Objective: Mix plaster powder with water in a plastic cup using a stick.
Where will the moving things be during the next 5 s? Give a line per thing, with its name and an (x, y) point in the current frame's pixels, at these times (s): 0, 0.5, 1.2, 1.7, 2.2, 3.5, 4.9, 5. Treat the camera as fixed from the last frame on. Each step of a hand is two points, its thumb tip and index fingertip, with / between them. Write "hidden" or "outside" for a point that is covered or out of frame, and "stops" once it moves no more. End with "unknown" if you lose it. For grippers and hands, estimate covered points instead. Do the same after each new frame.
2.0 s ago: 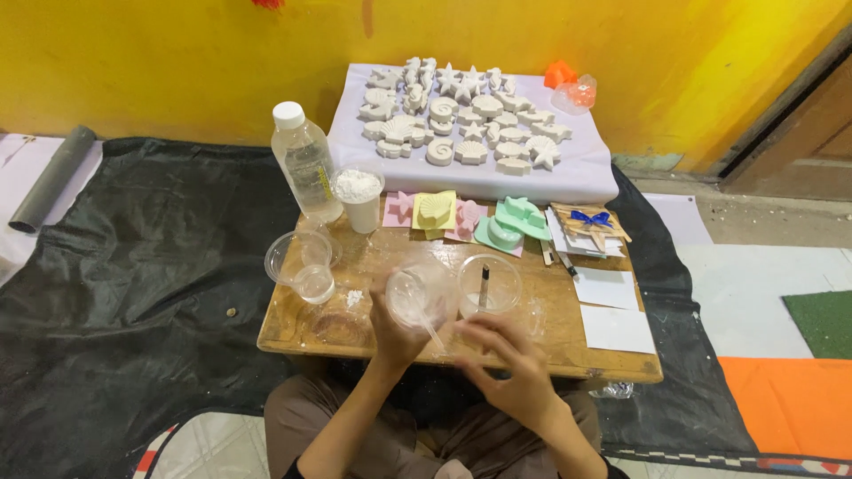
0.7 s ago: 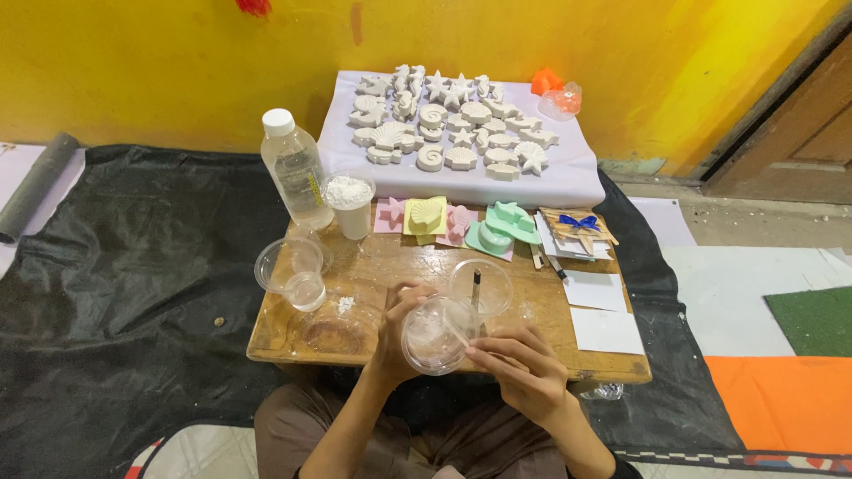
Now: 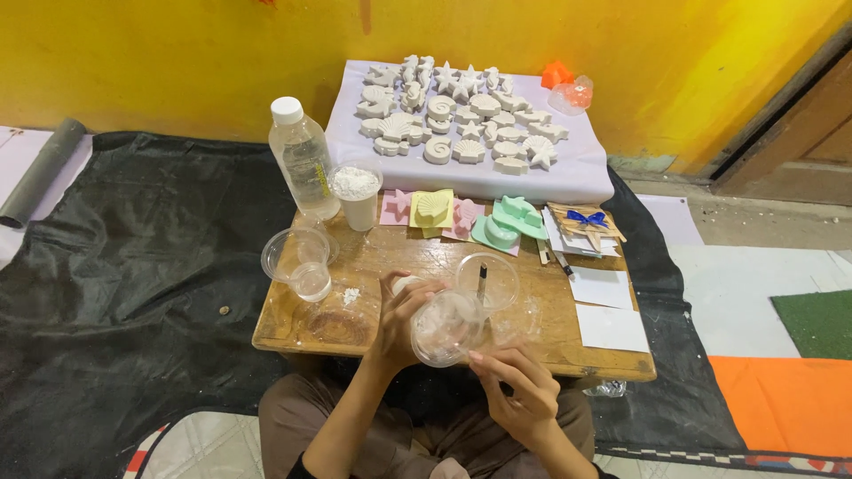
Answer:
clear plastic cup with plaster powder: (445, 327) (445, 309) (445, 310) (443, 308) (407, 276) (407, 281) (397, 276) (383, 263)
clear plastic spoon: (461, 350) (483, 327) (489, 324) (490, 313) (515, 271) (506, 285) (430, 257) hidden
left hand: (467, 341)/(433, 297) (467, 332)/(433, 285) (467, 331)/(433, 284) (464, 323)/(430, 279) (436, 295)/(396, 255) (400, 321)/(349, 277) (422, 291)/(372, 262) (415, 277)/(358, 249)
right hand: (475, 363)/(474, 355) (508, 330)/(504, 327) (513, 323)/(512, 320) (514, 313)/(514, 310) (565, 277)/(569, 283) (512, 282)/(513, 284) (452, 279)/(442, 258) (491, 258)/(487, 247)

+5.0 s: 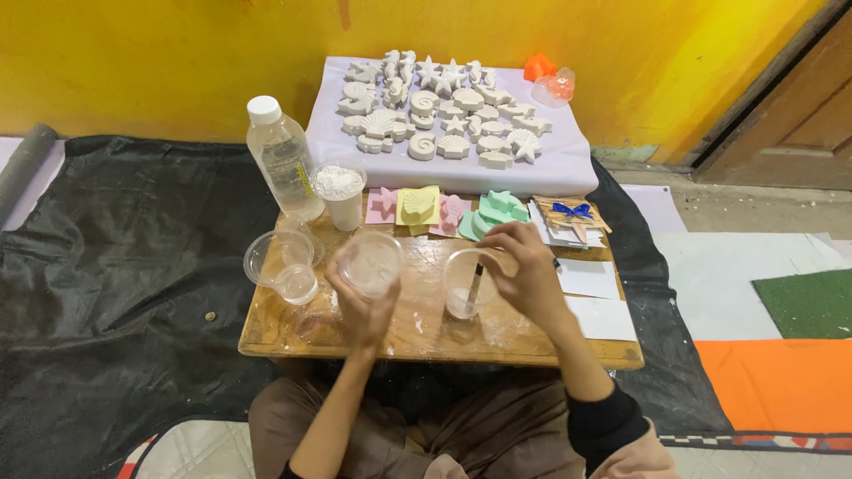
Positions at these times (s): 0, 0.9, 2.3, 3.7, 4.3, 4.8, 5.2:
clear plastic cup with plaster powder: (370, 266) (355, 241) stops
clear plastic mixing cup: (471, 283) (467, 302) (476, 331) stops
black-tipped stirring stick: (475, 283) (471, 305) (476, 323) (480, 329) (471, 326) stops
left hand: (403, 280)/(345, 253) (498, 318)/(461, 268) (494, 356)/(487, 301) (491, 344)/(481, 299) stops
right hand: (480, 258)/(476, 246) (481, 300)/(484, 298) (465, 323)/(472, 331) (487, 326)/(489, 338) (477, 323)/(480, 336) (488, 324)/(484, 333) (483, 334)/(480, 340)

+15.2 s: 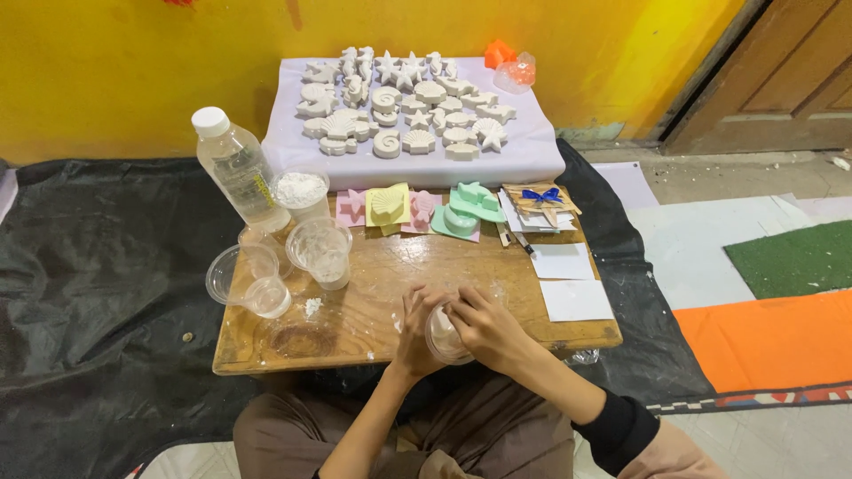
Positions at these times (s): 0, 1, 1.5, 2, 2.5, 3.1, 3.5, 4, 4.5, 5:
left hand: (475, 334)/(454, 304) (473, 325)/(454, 298) (475, 323)/(451, 300) (479, 322)/(450, 301) (466, 326)/(449, 301) (463, 324)/(448, 301) (465, 328)/(450, 302) (469, 327)/(450, 301) (470, 321)/(450, 303) (465, 318)/(452, 304)
right hand: (451, 311)/(451, 317) (460, 316)/(460, 323) (449, 325)/(448, 328) (466, 323)/(465, 322) (454, 328)/(462, 343) (449, 314)/(454, 314) (472, 329)/(461, 324) (441, 324)/(441, 319) (467, 316)/(463, 321) (445, 326)/(454, 337)

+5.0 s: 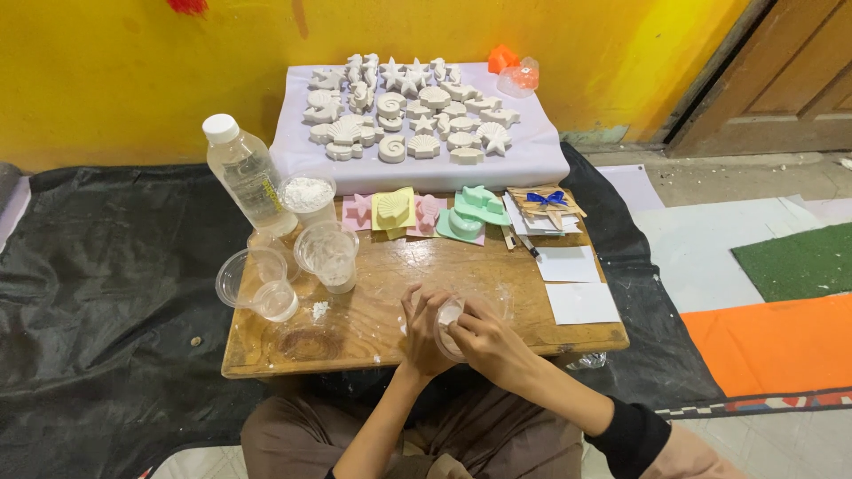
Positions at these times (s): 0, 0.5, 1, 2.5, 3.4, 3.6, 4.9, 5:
clear plastic mixing cup: (455, 330) (457, 329) (459, 330) (456, 347) (463, 348) (461, 351) (467, 331) (469, 332)
left hand: (472, 320)/(458, 306) (480, 326)/(457, 304) (473, 329)/(455, 299) (471, 364)/(477, 319) (472, 349)/(466, 315) (470, 348)/(466, 315) (463, 340)/(462, 301) (463, 341)/(463, 300)
right hand: (451, 329)/(461, 339) (461, 312)/(456, 314) (484, 321)/(480, 332) (458, 350)/(467, 352) (474, 343)/(475, 338) (470, 346)/(466, 335) (465, 316)/(469, 320) (470, 315)/(478, 320)

